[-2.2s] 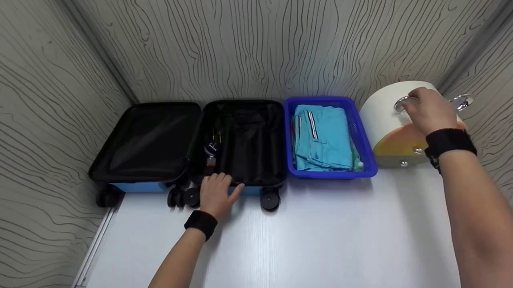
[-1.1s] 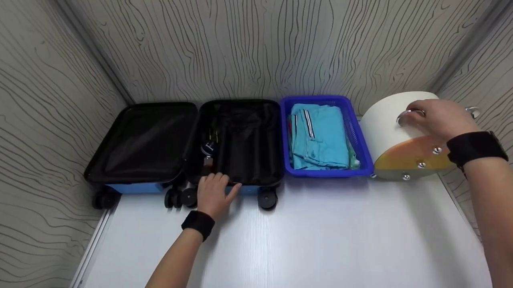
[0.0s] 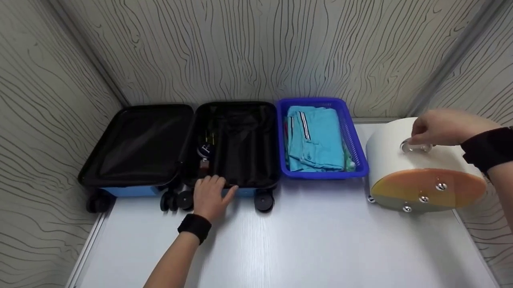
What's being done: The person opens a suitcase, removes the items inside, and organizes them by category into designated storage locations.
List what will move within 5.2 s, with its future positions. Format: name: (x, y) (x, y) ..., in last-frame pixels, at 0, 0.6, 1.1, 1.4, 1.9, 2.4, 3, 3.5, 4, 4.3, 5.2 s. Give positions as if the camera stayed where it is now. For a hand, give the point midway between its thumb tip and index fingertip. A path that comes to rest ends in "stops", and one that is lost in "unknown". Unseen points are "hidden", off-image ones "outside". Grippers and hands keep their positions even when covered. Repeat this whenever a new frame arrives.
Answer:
white oval cosmetic organizer with chrome ears: (421, 166) (421, 194) (414, 207) (408, 213) (389, 214) stops
orange drawer: (433, 182) (420, 201) (400, 207) (382, 209) (356, 206) (355, 207) (354, 207) (350, 206) (349, 206) (349, 206) (341, 208)
yellow drawer: (420, 195) (407, 216) (385, 219) (368, 219) (344, 217) (342, 217) (342, 218) (338, 216) (339, 220) (339, 220) hidden
gray-green drawer: (410, 206) (394, 224) (371, 227) (357, 227) (336, 225) (335, 226) (335, 226) (332, 226) (331, 229) (331, 229) hidden
left hand: (237, 193) (237, 194) (237, 194) (237, 194) (237, 193) (237, 193) (236, 194) (238, 191) (295, 200) (337, 211) (334, 213)
right hand: (415, 152) (409, 161) (395, 160) (387, 161) (373, 164) (370, 159) (398, 193) (393, 193) (392, 197) stops

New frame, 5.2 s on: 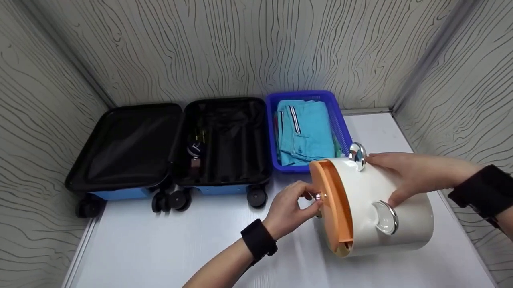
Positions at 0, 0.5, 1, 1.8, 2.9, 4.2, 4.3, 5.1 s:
orange drawer: (333, 200) (322, 203) stops
round navy powder compact: (196, 149) (196, 149) (196, 149) (196, 149) hidden hidden hidden (251, 137)
left hand: (326, 205) (303, 207) (300, 207) (243, 168) (211, 158) (205, 166) (204, 168) (258, 142)

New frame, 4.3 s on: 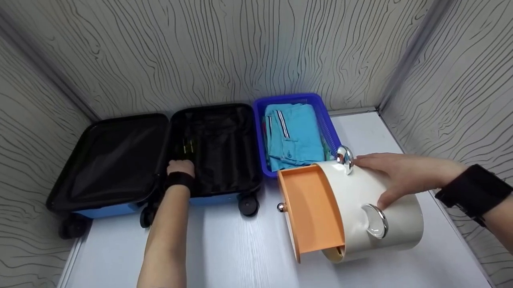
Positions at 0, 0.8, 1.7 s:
left hand: (193, 179) (246, 150) unknown

